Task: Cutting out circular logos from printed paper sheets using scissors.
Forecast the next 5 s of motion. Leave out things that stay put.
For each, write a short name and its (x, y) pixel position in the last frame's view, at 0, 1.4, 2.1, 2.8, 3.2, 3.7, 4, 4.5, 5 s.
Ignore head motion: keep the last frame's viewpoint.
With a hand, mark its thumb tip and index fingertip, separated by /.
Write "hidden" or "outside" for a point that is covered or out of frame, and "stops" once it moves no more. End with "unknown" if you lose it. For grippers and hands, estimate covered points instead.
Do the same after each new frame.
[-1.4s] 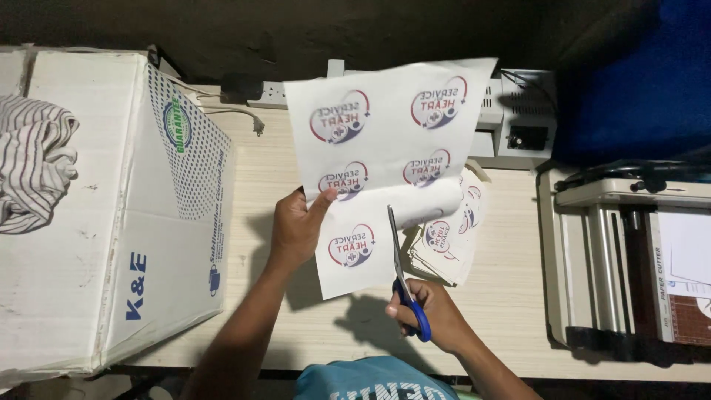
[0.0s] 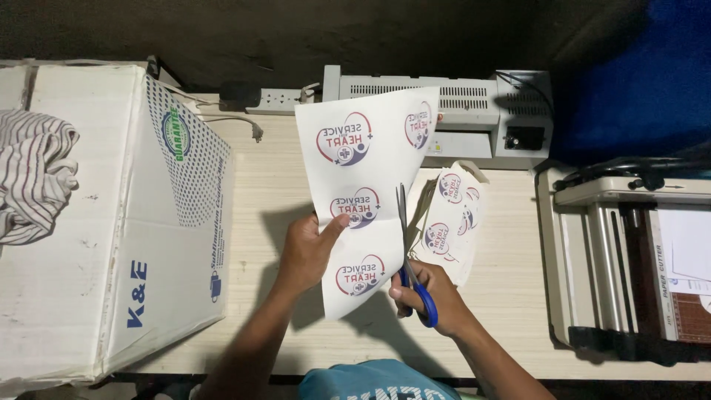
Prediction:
blue-handled scissors: (409, 270) (480, 305) (429, 241) (427, 233) (427, 285) (419, 289) (419, 290) (418, 288) (435, 291)
white paper printed with heart logos: (358, 207) (417, 280) (394, 233) (381, 229) (352, 229) (351, 246) (351, 247) (363, 259) (384, 265)
left hand: (346, 218)/(353, 218) (404, 294)/(409, 294) (388, 242)/(388, 244) (371, 234)/(378, 235) (337, 218)/(335, 227) (346, 224)/(339, 236) (346, 226)/(343, 234) (362, 237)/(355, 248) (396, 243)/(388, 249)
right hand: (390, 289)/(397, 292) (453, 328)/(440, 291) (413, 234)/(415, 250) (404, 252)/(412, 252) (411, 305)/(419, 296) (411, 322)/(425, 311) (411, 317)/(426, 311) (407, 316)/(422, 312) (423, 312)/(440, 315)

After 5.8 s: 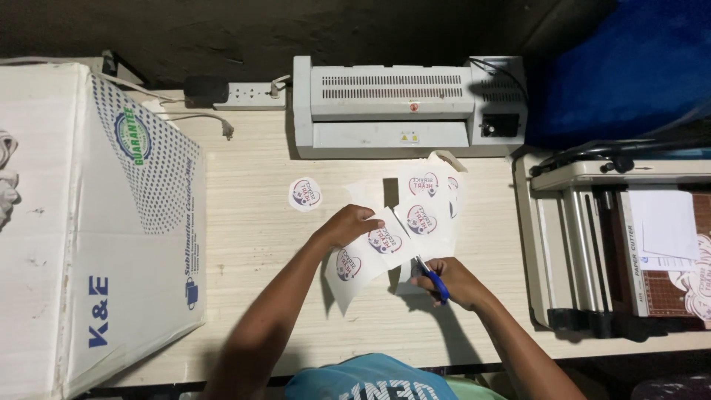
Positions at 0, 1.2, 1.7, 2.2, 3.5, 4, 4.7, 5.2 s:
blue-handled scissors: (427, 270) (407, 292) (403, 285) (403, 287) (417, 257) (439, 232) (439, 212) (440, 212)
white paper printed with heart logos: (369, 251) (335, 244) (342, 250) (345, 261) (345, 268) (376, 256) (355, 251) (342, 244)
left hand: (382, 225)/(366, 234) (321, 246)/(338, 206) (329, 253)/(351, 212) (334, 249)/(359, 218) (335, 245)/(333, 206) (334, 253)/(348, 242) (341, 252)/(327, 232) (393, 223)/(379, 208)
right hand: (412, 280)/(422, 286) (409, 330)/(420, 315) (406, 317)/(420, 311) (403, 324)/(414, 313) (395, 292)/(398, 275) (408, 254)/(416, 250) (419, 232)/(445, 222) (441, 234)/(444, 220)

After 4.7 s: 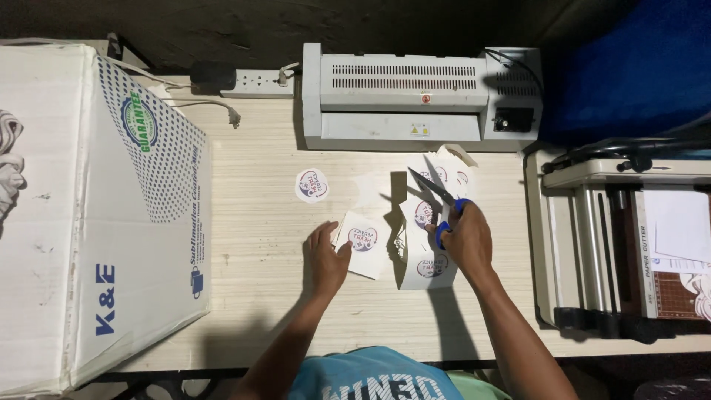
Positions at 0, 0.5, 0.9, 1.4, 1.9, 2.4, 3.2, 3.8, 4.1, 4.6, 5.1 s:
blue-handled scissors: (450, 207) (450, 207) (471, 216) (473, 215) (439, 244) (419, 286) (413, 279) (405, 275) (401, 270) (405, 273) (420, 247)
white paper printed with heart logos: (362, 243) (350, 237) (363, 241) (345, 242) hidden hidden hidden hidden hidden hidden hidden
white paper piece printed with heart logos: (425, 221) (425, 221) (429, 226) (422, 228) (377, 247) (318, 261) (331, 257) (336, 265) (341, 269) stops
left hand: (349, 244)/(335, 224) (402, 217)/(388, 201) (346, 222)/(345, 214) (393, 244)/(385, 228) (371, 236)/(370, 206) (323, 243)/(337, 189) (330, 243)/(359, 193) (337, 250)/(366, 199) (343, 255)/(374, 204) (348, 258)/(378, 208) (351, 255)/(352, 201)
right hand: (429, 227)/(456, 218) (450, 230)/(454, 215) (446, 225)/(466, 229) (446, 230)/(457, 227) (426, 268)/(427, 259) (429, 335)/(436, 310) (418, 325)/(433, 302) (409, 319)/(421, 303) (403, 313)/(418, 296) (398, 306)/(417, 293) (396, 280)/(400, 266)

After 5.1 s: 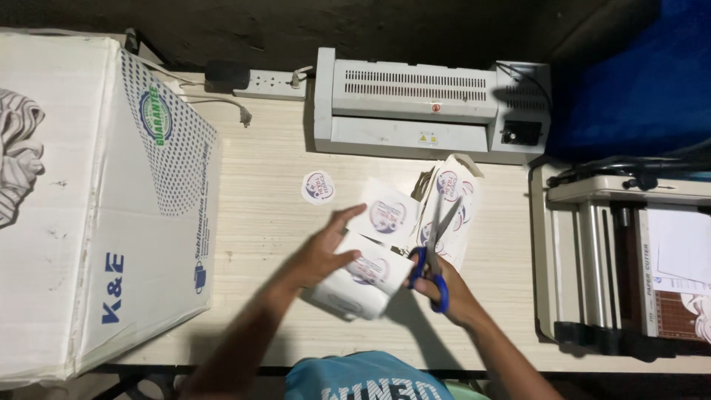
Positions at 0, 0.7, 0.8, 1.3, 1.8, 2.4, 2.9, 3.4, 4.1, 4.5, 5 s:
blue-handled scissors: (430, 252) (467, 225) (465, 220) (448, 278) (427, 284) (422, 284) (420, 280) (431, 283) (428, 260) (446, 241) (453, 229)
white paper piece printed with heart logos: (363, 272) (411, 253) (407, 254) (358, 251) (359, 262) (361, 271) (367, 282) (351, 288) (370, 276) (383, 269) (363, 257)
left hand: (363, 256)/(366, 204) (377, 265)/(373, 236) (382, 266)/(377, 238) (345, 244)/(359, 206) (353, 250)/(377, 211) (358, 254)/(383, 212) (366, 263)/(393, 218) (349, 265)/(358, 225) (358, 280)/(348, 247) (357, 286)/(357, 267) (370, 279)/(373, 278)
right hand: (405, 284)/(409, 270) (438, 245)/(441, 240) (436, 239)/(440, 235) (443, 304)/(449, 294) (432, 329)/(443, 309) (428, 324)/(437, 309) (419, 317)/(433, 305) (431, 322)/(447, 310) (399, 281)/(411, 270) (415, 263)/(425, 253) (420, 252)/(433, 239)

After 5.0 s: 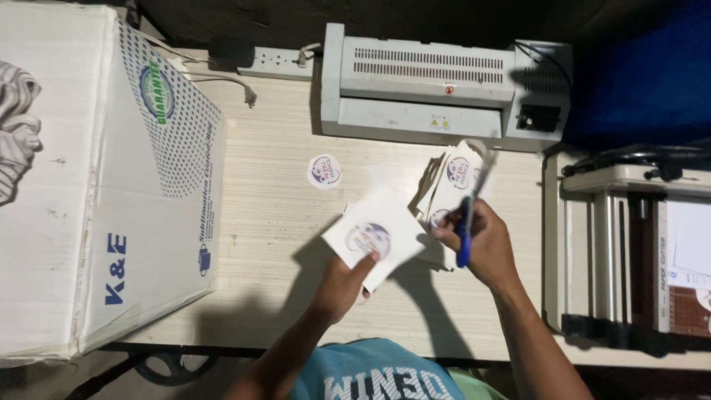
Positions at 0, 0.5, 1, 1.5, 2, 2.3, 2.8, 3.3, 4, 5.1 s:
blue-handled scissors: (469, 211) (410, 287) (409, 282) (412, 285) (414, 271) (422, 274) (424, 270) (401, 280) (409, 268) (401, 278)
white paper piece printed with heart logos: (373, 238) (373, 211) (374, 216) (377, 215) (387, 228) (385, 230) (389, 216) (376, 210) (379, 217) (368, 214)
left hand: (380, 260)/(383, 260) (382, 235)/(382, 218) (385, 240)/(387, 223) (382, 238)/(386, 220) (395, 253)/(400, 238) (389, 252)/(393, 231) (367, 246)/(377, 222) (380, 227)/(386, 232) (387, 236)/(391, 235) (386, 221)/(387, 217)
right hand: (433, 235)/(447, 221) (394, 325)/(398, 306) (394, 314)/(404, 311) (398, 311)/(410, 312) (398, 300)/(408, 300) (411, 300)/(422, 301) (413, 302)/(425, 305) (385, 307)/(393, 311) (396, 296)/(406, 301) (384, 305)/(396, 307)

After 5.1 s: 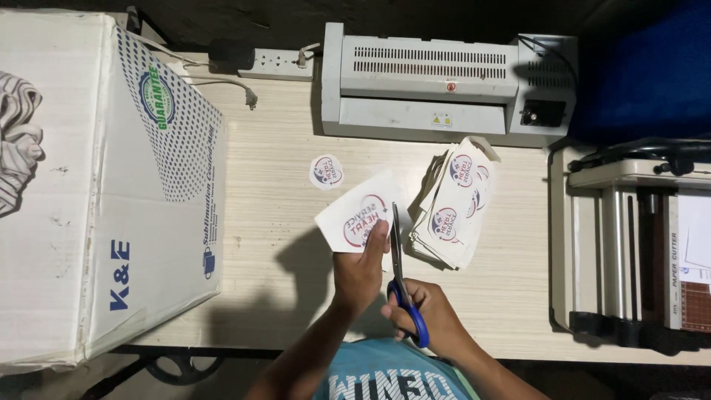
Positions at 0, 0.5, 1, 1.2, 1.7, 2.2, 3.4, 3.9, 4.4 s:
blue-handled scissors: (399, 282) (407, 261) (429, 257) (438, 261) (399, 274) (408, 257) (405, 268) (412, 259) (438, 265)
white paper piece printed with heart logos: (363, 219) (373, 221) (373, 211) (374, 210) (363, 201) (374, 204) (371, 204) (379, 211) (377, 214)
left hand: (381, 226)/(383, 222) (392, 232)/(395, 229) (389, 225)/(391, 225) (385, 228)/(383, 224) (380, 209)/(386, 208) (391, 216)/(394, 213) (382, 212)/(386, 205) (393, 223)/(395, 210) (386, 230)/(389, 187)
right hand: (383, 311)/(395, 312) (390, 292)/(399, 293) (422, 284)/(434, 288) (431, 288)/(443, 289) (385, 300)/(395, 302) (395, 285)/(403, 288) (391, 295)/(401, 297) (399, 287)/(408, 291) (430, 292)/(444, 293)

